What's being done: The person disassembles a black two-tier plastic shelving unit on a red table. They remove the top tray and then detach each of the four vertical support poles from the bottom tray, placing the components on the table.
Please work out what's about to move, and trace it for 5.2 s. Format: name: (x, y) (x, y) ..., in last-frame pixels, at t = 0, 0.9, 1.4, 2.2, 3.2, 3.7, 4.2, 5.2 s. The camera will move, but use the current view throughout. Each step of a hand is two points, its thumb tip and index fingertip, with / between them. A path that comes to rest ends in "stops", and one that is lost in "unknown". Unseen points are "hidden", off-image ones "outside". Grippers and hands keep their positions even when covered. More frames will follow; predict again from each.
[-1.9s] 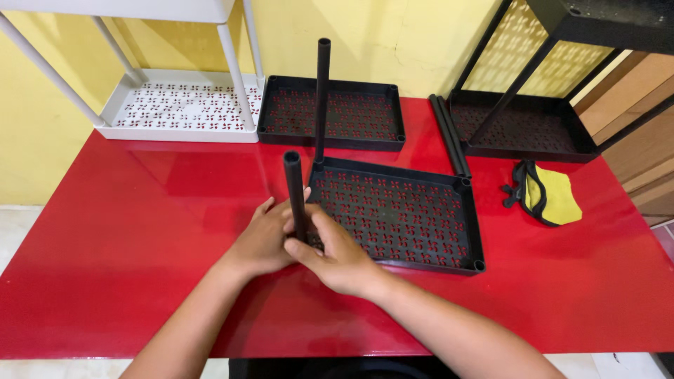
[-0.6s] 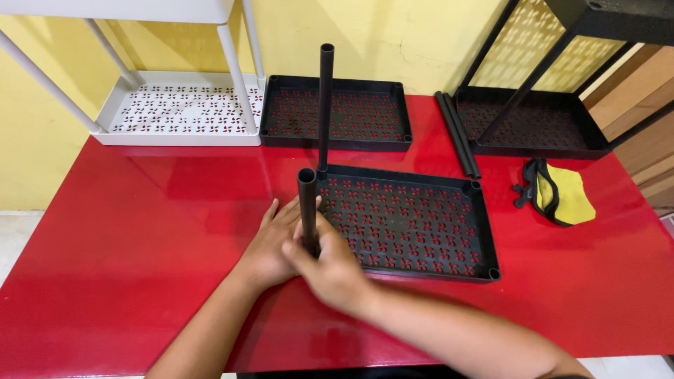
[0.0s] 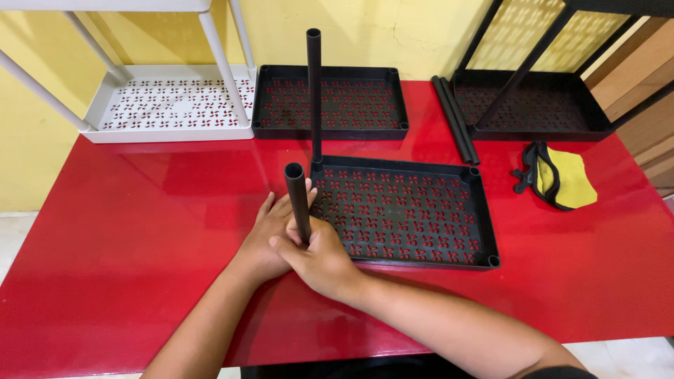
black plastic support pole: (315, 98) (315, 98) (315, 98) (315, 98) (315, 98) (316, 101) (320, 99) (329, 95)
black plastic support pole: (300, 211) (298, 206) (298, 208) (305, 211) (313, 216) stops
left hand: (315, 241)/(313, 191) (317, 254)/(318, 199) (319, 262)/(314, 189) (328, 270)/(319, 198) (301, 184)/(296, 150) (319, 156)/(325, 147) (331, 140)/(327, 140) (349, 96)/(326, 124)
right hand: (275, 241)/(304, 246) (289, 254)/(291, 233) (295, 255)/(302, 235) (308, 256)/(305, 246) (339, 181)/(331, 149) (349, 169)/(327, 152) (348, 170)/(329, 155) (338, 176)/(324, 155)

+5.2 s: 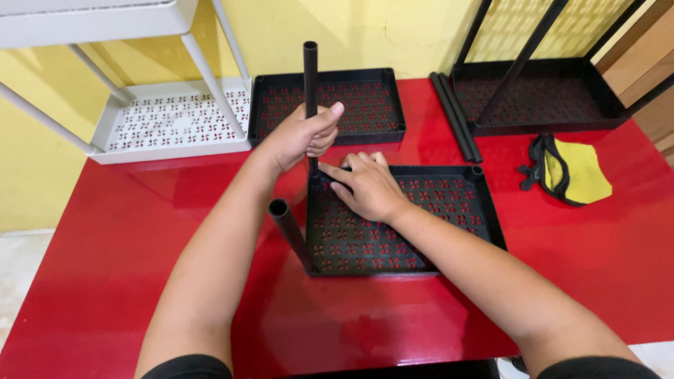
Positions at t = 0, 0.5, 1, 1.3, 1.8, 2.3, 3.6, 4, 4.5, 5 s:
black plastic support pole: (312, 109) (302, 111) (308, 108) (295, 111) stops
left hand: (337, 108)/(316, 137) (317, 91)/(319, 127) (325, 85)/(317, 123) (303, 82)/(310, 122) (315, 153)/(320, 146) (323, 149)/(308, 143) (328, 154)/(326, 147) (318, 159)/(317, 157) (325, 155)/(309, 150) (313, 171)/(320, 158)

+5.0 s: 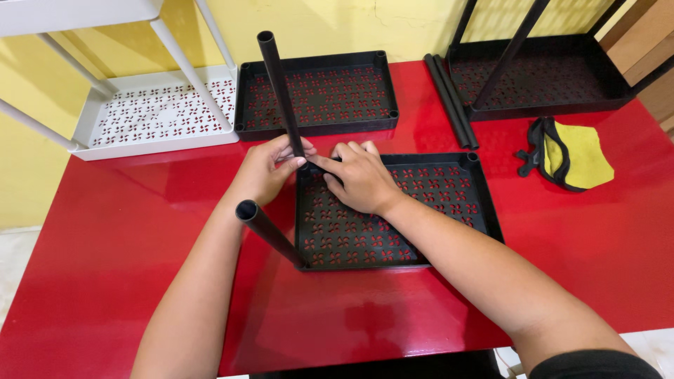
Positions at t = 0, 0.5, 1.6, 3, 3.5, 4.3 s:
black plastic support pole: (284, 101) (292, 97) (297, 91) (296, 101) (281, 99) (334, 92)
left hand: (303, 162)/(310, 147) (311, 155)/(300, 145) (310, 153)/(299, 145) (308, 161)/(301, 146) (306, 164)/(302, 151) (317, 161)/(311, 142)
right hand: (327, 179)/(307, 158) (328, 179)/(310, 156) (328, 179)/(310, 155) (327, 178)/(311, 154) (327, 179)/(319, 154) (324, 170)/(321, 137)

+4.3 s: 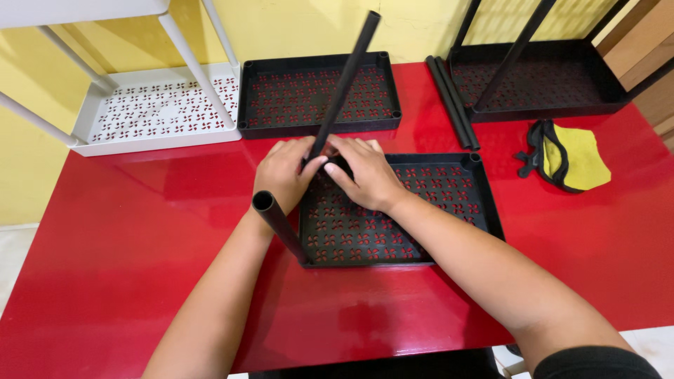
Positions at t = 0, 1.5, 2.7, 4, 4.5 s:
black perforated plastic tray: (397, 210) (364, 205) (360, 200) (379, 231) (406, 234)
black plastic support pole: (340, 93) (446, 96) (446, 107) stops
black plastic support pole: (284, 230) (284, 230) (284, 230) (255, 218) (289, 216)
left hand: (322, 160)/(317, 141) (290, 163)/(294, 153) (286, 157)/(283, 145) (278, 229)/(280, 241) (305, 260)/(313, 245)
right hand: (329, 169)/(327, 137) (449, 122)/(462, 116) (461, 139)/(462, 130) (334, 294)/(340, 285) (362, 289)/(361, 275)

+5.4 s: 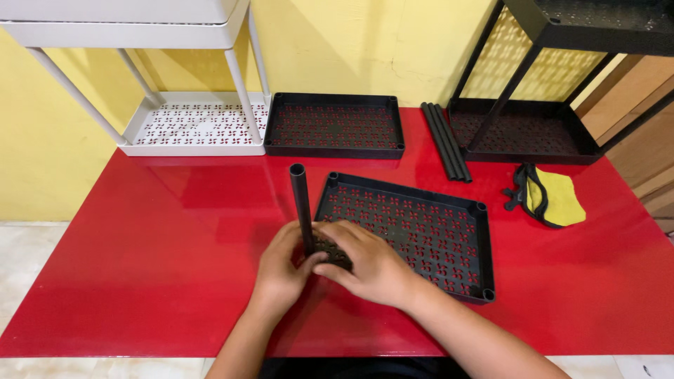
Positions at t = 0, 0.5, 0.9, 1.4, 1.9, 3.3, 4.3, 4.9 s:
black perforated plastic tray: (402, 236) (402, 234) (399, 225) (402, 226) (401, 233) (407, 233) (402, 230) (398, 217)
black plastic support pole: (303, 212) (310, 212) (315, 210) stops
left hand: (319, 253)/(313, 232) (322, 261)/(318, 241) (325, 260)/(316, 247) (327, 261)/(317, 247) (327, 262)/(317, 244) (322, 263)/(314, 250) (323, 263)/(320, 239) (332, 264)/(319, 244)
right hand: (318, 270)/(319, 225) (304, 256)/(303, 245) (312, 253)/(309, 246) (314, 254)/(311, 255) (306, 219)/(313, 240) (293, 228)/(311, 252) (306, 256)/(313, 241) (317, 260)/(319, 249)

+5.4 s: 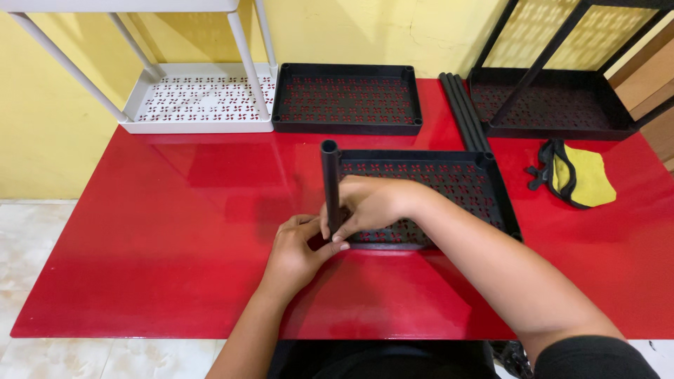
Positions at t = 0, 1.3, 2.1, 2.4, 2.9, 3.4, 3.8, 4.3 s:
black plastic support pole: (332, 189) (322, 198) (317, 195) (322, 203) (332, 199) (320, 190) (333, 191) (341, 195)
left hand: (345, 247)/(333, 226) (350, 201)/(334, 231) (347, 203)/(330, 230) (353, 227)/(334, 236) (306, 169)/(327, 210) (314, 156)/(330, 184) (320, 155)/(342, 188) (321, 151)/(339, 192)
right hand: (337, 241)/(326, 235) (357, 258)/(358, 252) (356, 261)/(352, 253) (355, 264)/(353, 256) (354, 263)/(363, 257) stops

